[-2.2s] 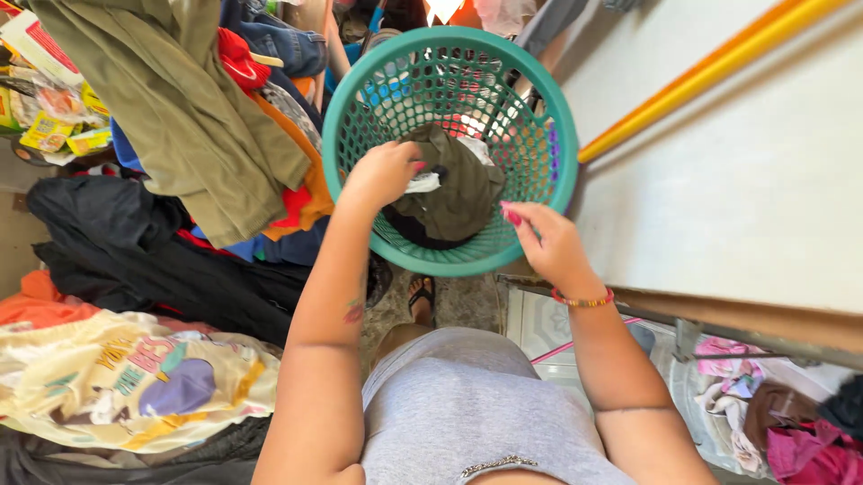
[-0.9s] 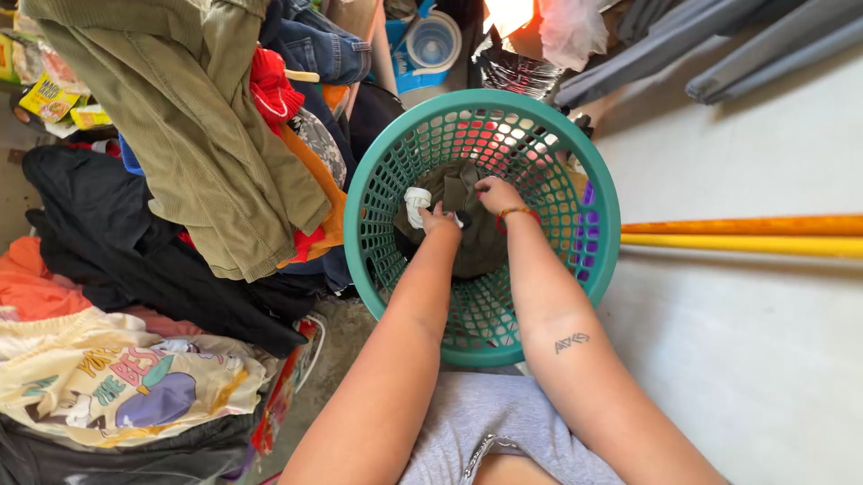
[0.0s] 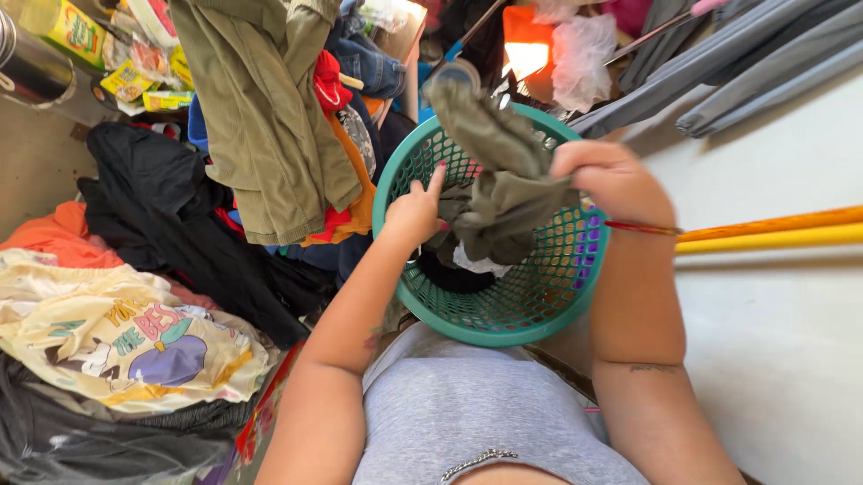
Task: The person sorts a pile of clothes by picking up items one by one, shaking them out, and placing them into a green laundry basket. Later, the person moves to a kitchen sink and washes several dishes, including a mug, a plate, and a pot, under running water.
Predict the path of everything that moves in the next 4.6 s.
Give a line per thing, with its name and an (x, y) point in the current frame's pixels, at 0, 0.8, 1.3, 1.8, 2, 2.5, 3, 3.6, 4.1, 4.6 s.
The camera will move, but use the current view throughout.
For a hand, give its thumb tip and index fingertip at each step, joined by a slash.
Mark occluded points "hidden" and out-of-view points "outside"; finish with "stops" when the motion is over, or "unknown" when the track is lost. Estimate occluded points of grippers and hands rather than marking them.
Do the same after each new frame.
olive green trousers: (506, 189) (573, 262) (534, 269) (687, 200) (725, 147) (523, 291) (468, 217) (736, 191) (651, 141) (300, 92)
white floral underwear: (438, 209) (442, 292) (467, 335) (489, 290) (467, 261) (382, 448) (421, 345) (334, 259) (134, 369) (199, 375)
left hand: (445, 231)/(440, 167) (464, 171)/(479, 154) (490, 247)/(454, 221) (411, 192)/(428, 192) (341, 167)/(356, 172) (364, 233)/(398, 203) (390, 215)/(395, 178) (263, 174)/(266, 164) (52, 298)/(87, 299) (205, 285)/(217, 257)
right hand: (572, 181)/(561, 180) (655, 228)/(643, 200) (560, 227)/(543, 202) outside/(820, 121) outside (471, 304)/(463, 256) (504, 216)/(486, 195) outside (620, 39)/(588, 6) outside

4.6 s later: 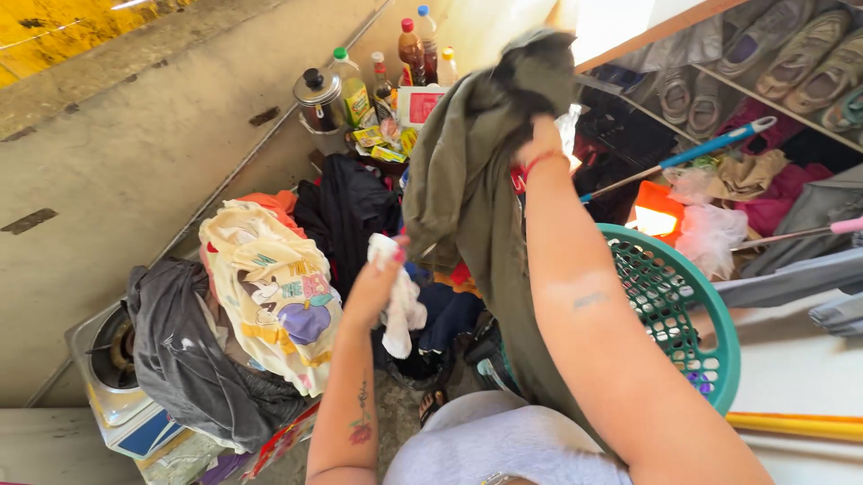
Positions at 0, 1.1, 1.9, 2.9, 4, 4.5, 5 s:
olive green trousers: (485, 175) (469, 206) (493, 174) stops
white floral underwear: (398, 299) (385, 227) (498, 320) outside outside stops
grey and white sock: hidden (569, 299) (557, 325) outside outside outside hidden
left hand: (397, 257)/(407, 246) (408, 231)/(403, 223) (505, 298)/(511, 289) outside outside outside outside
right hand: (530, 107)/(512, 101) (442, 307)/(435, 282) (571, 328)/(569, 321) outside outside outside outside

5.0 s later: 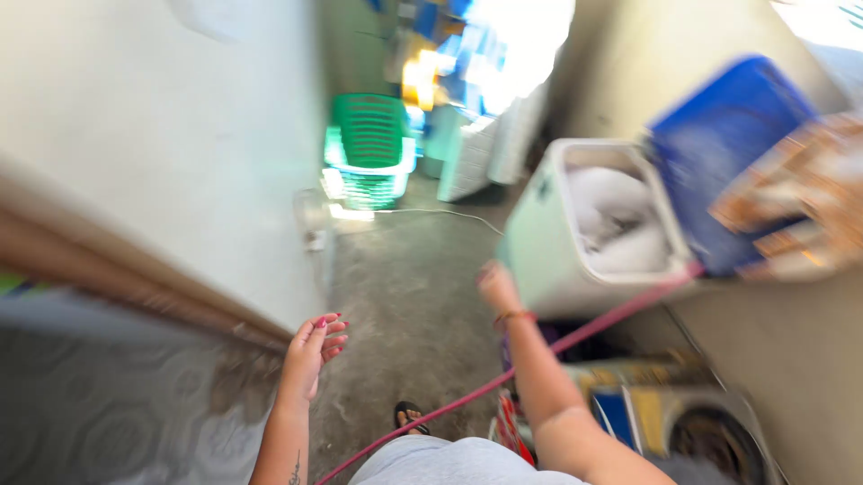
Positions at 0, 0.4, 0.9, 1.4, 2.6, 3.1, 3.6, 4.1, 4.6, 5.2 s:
left hand: (324, 323)/(337, 318) outside outside outside outside unknown
right hand: (481, 274)/(487, 261) outside outside outside unknown

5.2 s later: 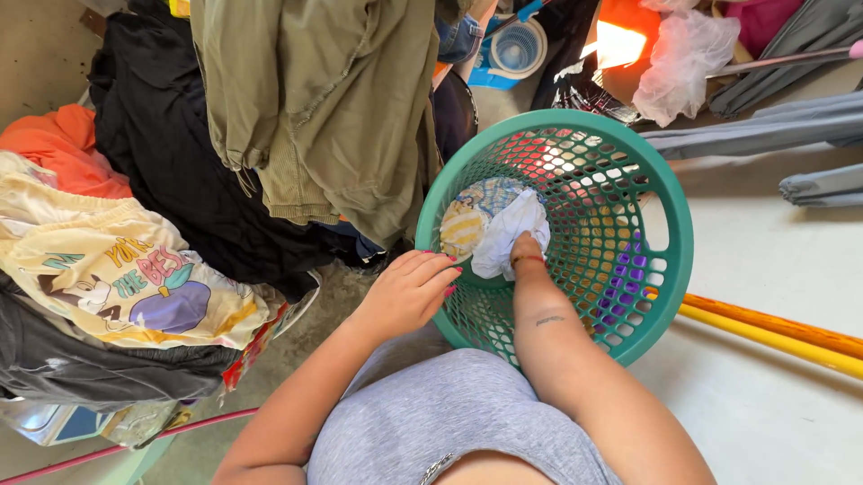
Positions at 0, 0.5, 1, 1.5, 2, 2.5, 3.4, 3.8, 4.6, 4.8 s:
white briefs: (512, 232) (500, 233) (465, 206) (398, 246) (413, 273) (376, 323) outside outside outside outside
round teal laundry basket: (554, 242) (551, 224) stops
left hand: (440, 290)/(456, 271) (487, 278)/(492, 228) (439, 194)/(454, 177) (262, 229)/(244, 225) (295, 299)/(283, 274) (278, 387)/(275, 375) outside outside outside outside
right hand: (500, 245)/(518, 235) (534, 246)/(528, 244) (510, 291)/(501, 241) (502, 239)/(488, 236) (459, 271)/(452, 260) (316, 405)/(284, 383) outside outside outside outside

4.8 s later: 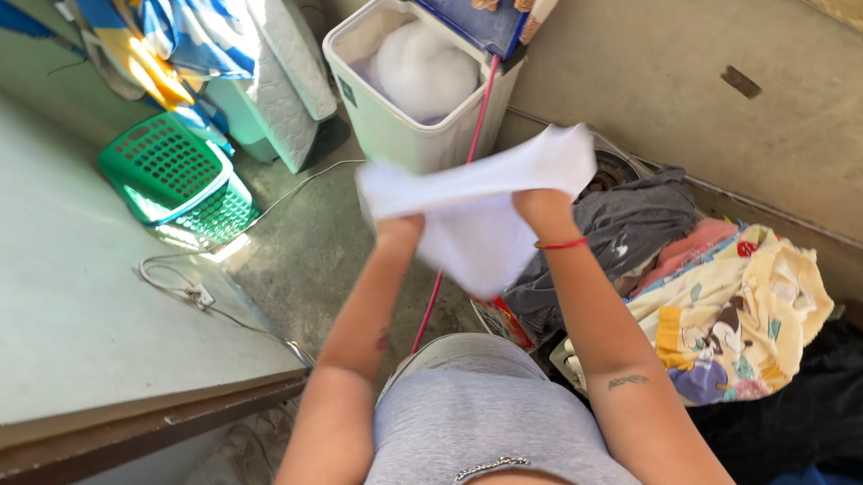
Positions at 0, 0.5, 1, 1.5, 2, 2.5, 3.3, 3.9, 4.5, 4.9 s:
white briefs: (479, 209) (445, 277) (435, 179) (396, 116) outside (426, 47) hidden hidden hidden hidden
left hand: (443, 184)/(426, 161) (419, 277)/(398, 271) (366, 134)/(355, 136) (419, 148)/(416, 118) outside (541, 193)/(545, 182) outside outside outside outside
right hand: (518, 180)/(529, 174) (484, 248)/(495, 239) (474, 169)/(480, 167) (427, 125)/(420, 118) (498, 166)/(503, 150) (533, 284)/(548, 269) outside outside outside outside

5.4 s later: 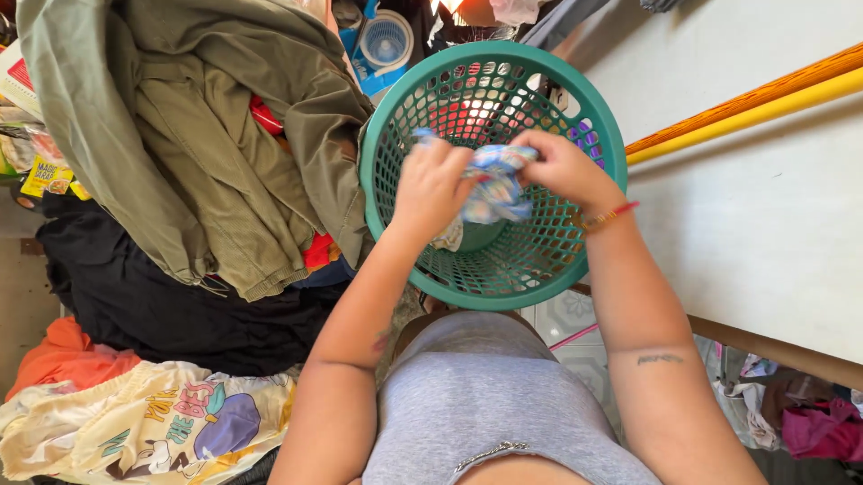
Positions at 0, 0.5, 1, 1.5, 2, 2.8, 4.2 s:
blue patterned underwear: (492, 182) (432, 228) (435, 222) (440, 228) (428, 252) (409, 343) outside
yellow striped underwear: (448, 236) (434, 216) (440, 194) (448, 176) (419, 190) (353, 313) outside
pale pink underwear: hidden (440, 196) (440, 196) (440, 196) (440, 196) (440, 196) (412, 214)
left hand: (475, 183)/(469, 160) (430, 230)/(420, 239) (435, 219)/(424, 229) (438, 193)/(414, 170) (398, 242)/(393, 225) (356, 349)/(349, 337) outside
right hand: (513, 178)/(500, 168) (443, 227)/(450, 210) (445, 194)/(449, 188) (443, 163)/(440, 154) (438, 190)/(441, 186) (441, 186)/(443, 177) outside

